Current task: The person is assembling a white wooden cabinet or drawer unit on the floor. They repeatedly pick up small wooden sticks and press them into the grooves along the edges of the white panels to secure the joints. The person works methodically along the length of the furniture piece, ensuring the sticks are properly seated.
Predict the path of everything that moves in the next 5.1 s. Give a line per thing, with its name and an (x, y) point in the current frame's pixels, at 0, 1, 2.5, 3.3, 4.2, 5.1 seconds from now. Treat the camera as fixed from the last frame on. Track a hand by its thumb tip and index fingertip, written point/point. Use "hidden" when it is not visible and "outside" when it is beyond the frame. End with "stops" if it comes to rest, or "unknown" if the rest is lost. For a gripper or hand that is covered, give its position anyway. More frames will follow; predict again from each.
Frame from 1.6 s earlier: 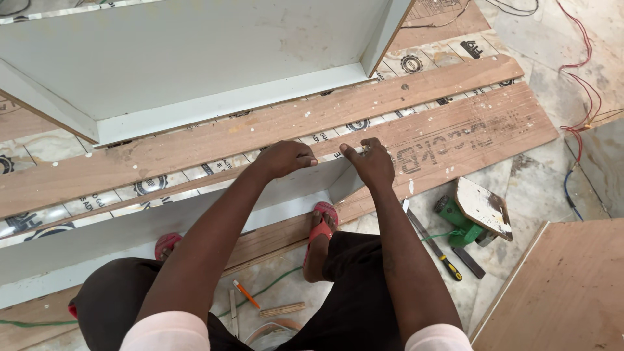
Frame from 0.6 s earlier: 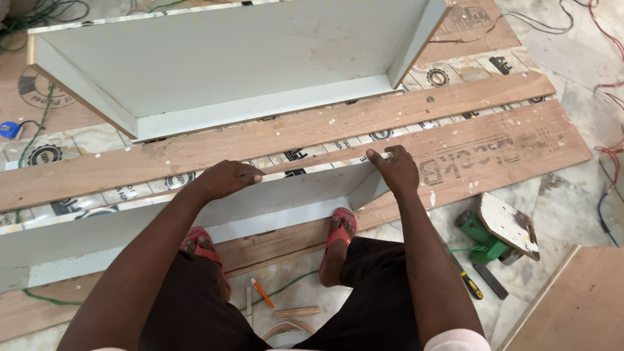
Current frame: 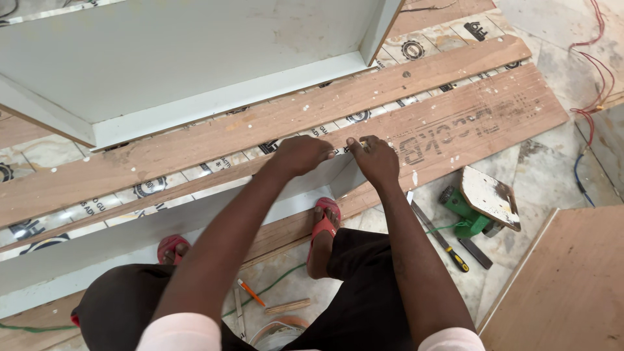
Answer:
long white wooden drawer unit: (132, 239) (141, 230) (148, 231) (125, 252) (116, 261) (113, 256)
left hand: (333, 154)/(329, 156) (292, 174)/(292, 157) (271, 167)/(270, 160) (204, 198)/(200, 199) (205, 205)/(200, 204) (202, 202)/(197, 203)
right hand: (350, 140)/(364, 142) (359, 140)/(365, 144) (358, 141)/(364, 143) (286, 174)/(290, 169) (236, 196)/(244, 190) (258, 185)/(263, 178)

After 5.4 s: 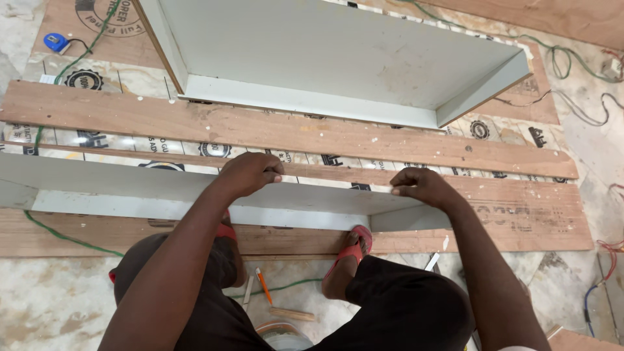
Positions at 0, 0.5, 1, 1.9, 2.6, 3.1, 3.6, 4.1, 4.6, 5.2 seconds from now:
left hand: (281, 179)/(275, 175) (264, 179)/(255, 173) (259, 176)/(253, 171) (247, 164)/(240, 163) (249, 162)/(232, 166) (252, 162)/(246, 161) (246, 165)/(241, 164) stops
right hand: (393, 192)/(394, 185) (318, 184)/(328, 182) (294, 180)/(301, 177) (371, 203)/(393, 178) (374, 197)/(378, 187) (351, 192)/(358, 178) (289, 177)/(301, 174) (256, 168)/(275, 166) (317, 182)/(323, 180) (255, 173)/(270, 171)

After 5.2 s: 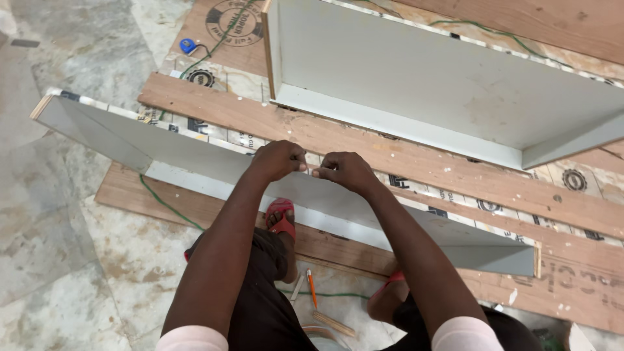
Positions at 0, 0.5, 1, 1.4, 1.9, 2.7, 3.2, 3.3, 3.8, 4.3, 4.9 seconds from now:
long white wooden drawer unit: (265, 180) (254, 177) (252, 175) (250, 174) (257, 175) (299, 187) (313, 184) (316, 186) (343, 190) (356, 190) (294, 184)
left hand: (305, 170)/(299, 167) (308, 162)/(298, 163) (312, 157)/(293, 163) (309, 156)/(290, 161) (332, 174)/(320, 169) (396, 195)/(395, 191) (448, 204)/(448, 202) (457, 207)/(458, 205) (535, 228)/(519, 227) (532, 194)/(505, 194) (455, 179)/(430, 179)
right hand: (314, 175)/(327, 177) (360, 197)/(361, 185) (323, 185)/(334, 172) (320, 184)/(333, 171) (428, 196)/(429, 193) (536, 235)/(533, 235) (538, 233)/(528, 230) (540, 235)/(529, 231) (548, 239)/(538, 233) (559, 232)/(556, 230) (499, 202)/(499, 201)

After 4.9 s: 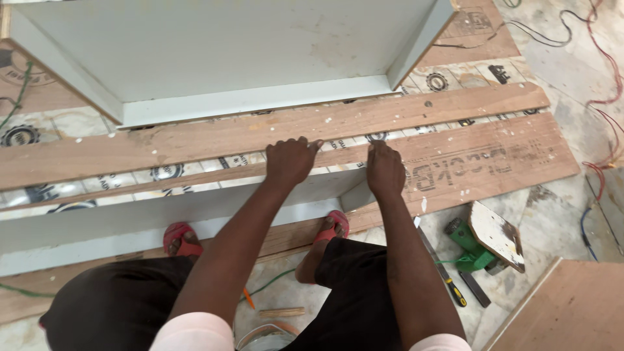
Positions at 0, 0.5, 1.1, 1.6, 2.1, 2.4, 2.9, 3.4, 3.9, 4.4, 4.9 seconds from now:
long white wooden drawer unit: (141, 222) (142, 224) (138, 219) (122, 226) (134, 222) (127, 217) (124, 212) (127, 211) (126, 213) (125, 213) (117, 217)
left hand: (320, 144)/(302, 151) (207, 153)/(194, 171) (238, 147)/(231, 143) (357, 156)/(342, 137) (253, 149)/(243, 140) (222, 159)/(215, 160) (228, 157)/(220, 161) (229, 156)/(223, 160) (231, 156)/(223, 161) (231, 154)/(227, 158) (211, 197)/(202, 169)
right hand: (371, 148)/(374, 146) (373, 153)/(376, 151) (405, 152)/(400, 146) (389, 153)/(385, 143) (291, 208)/(292, 178) (310, 200)/(319, 166) (371, 173)/(388, 153) (337, 185)/(347, 156) (298, 209)/(298, 180) (309, 200)/(308, 193) (425, 155)/(414, 178)

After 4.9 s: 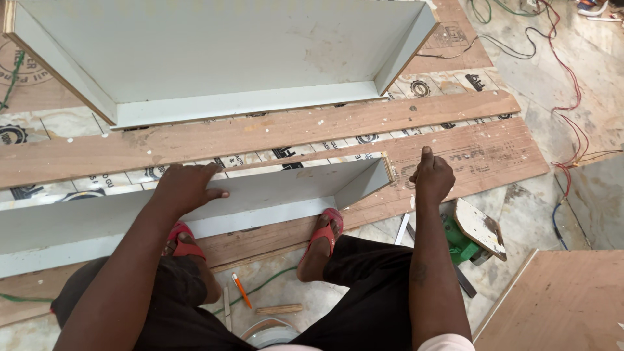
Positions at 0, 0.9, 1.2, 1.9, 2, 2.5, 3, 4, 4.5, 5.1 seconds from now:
long white wooden drawer unit: (138, 216) (146, 217) (165, 216) (228, 211) (228, 209) (226, 210) (220, 210) (217, 210) (228, 218) (230, 208)
left hand: (227, 195)/(217, 170) (168, 195)/(170, 180) (191, 200)/(188, 191) (276, 179)/(261, 185) (272, 181)/(261, 186) (276, 181)/(263, 185) (263, 181)/(254, 185) (247, 185)/(246, 185) (213, 195)/(212, 198) (198, 193)/(196, 195)
right hand: (427, 149)/(418, 171) (291, 187)/(286, 157) (312, 176)/(306, 158) (327, 174)/(331, 169) (322, 174)/(330, 171) (299, 177)/(307, 173) (323, 172)/(331, 169) (286, 182)/(293, 177) (290, 189)/(301, 183) (258, 184)/(265, 178)

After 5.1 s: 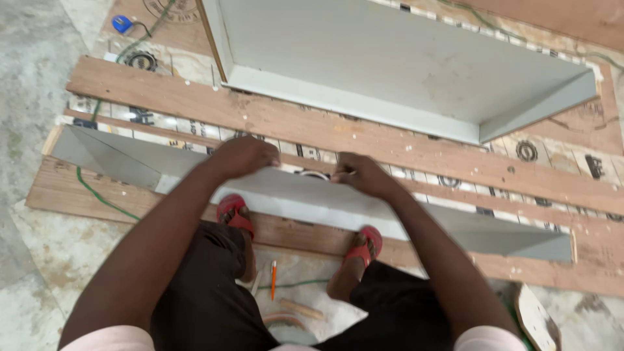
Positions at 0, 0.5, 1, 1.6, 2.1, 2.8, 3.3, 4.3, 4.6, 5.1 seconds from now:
long white wooden drawer unit: (302, 192) (305, 192) (311, 196) (294, 193) (304, 196) (290, 186) (302, 186) (309, 198) stops
left hand: (277, 164)/(272, 165) (277, 163)/(274, 164) (269, 160)/(266, 160) (248, 155)/(247, 155) (236, 152)/(235, 151) (231, 146)/(232, 147) (225, 147)/(224, 137) (290, 171)/(285, 148) (257, 156)/(256, 133) (236, 165)/(232, 123)
right hand: (333, 179)/(342, 177) (332, 180)/(343, 179) (310, 175)/(322, 173) (287, 169)/(302, 165) (282, 167)/(298, 163) (260, 160)/(278, 156) (250, 156)/(268, 152) (360, 184)/(367, 186) stops

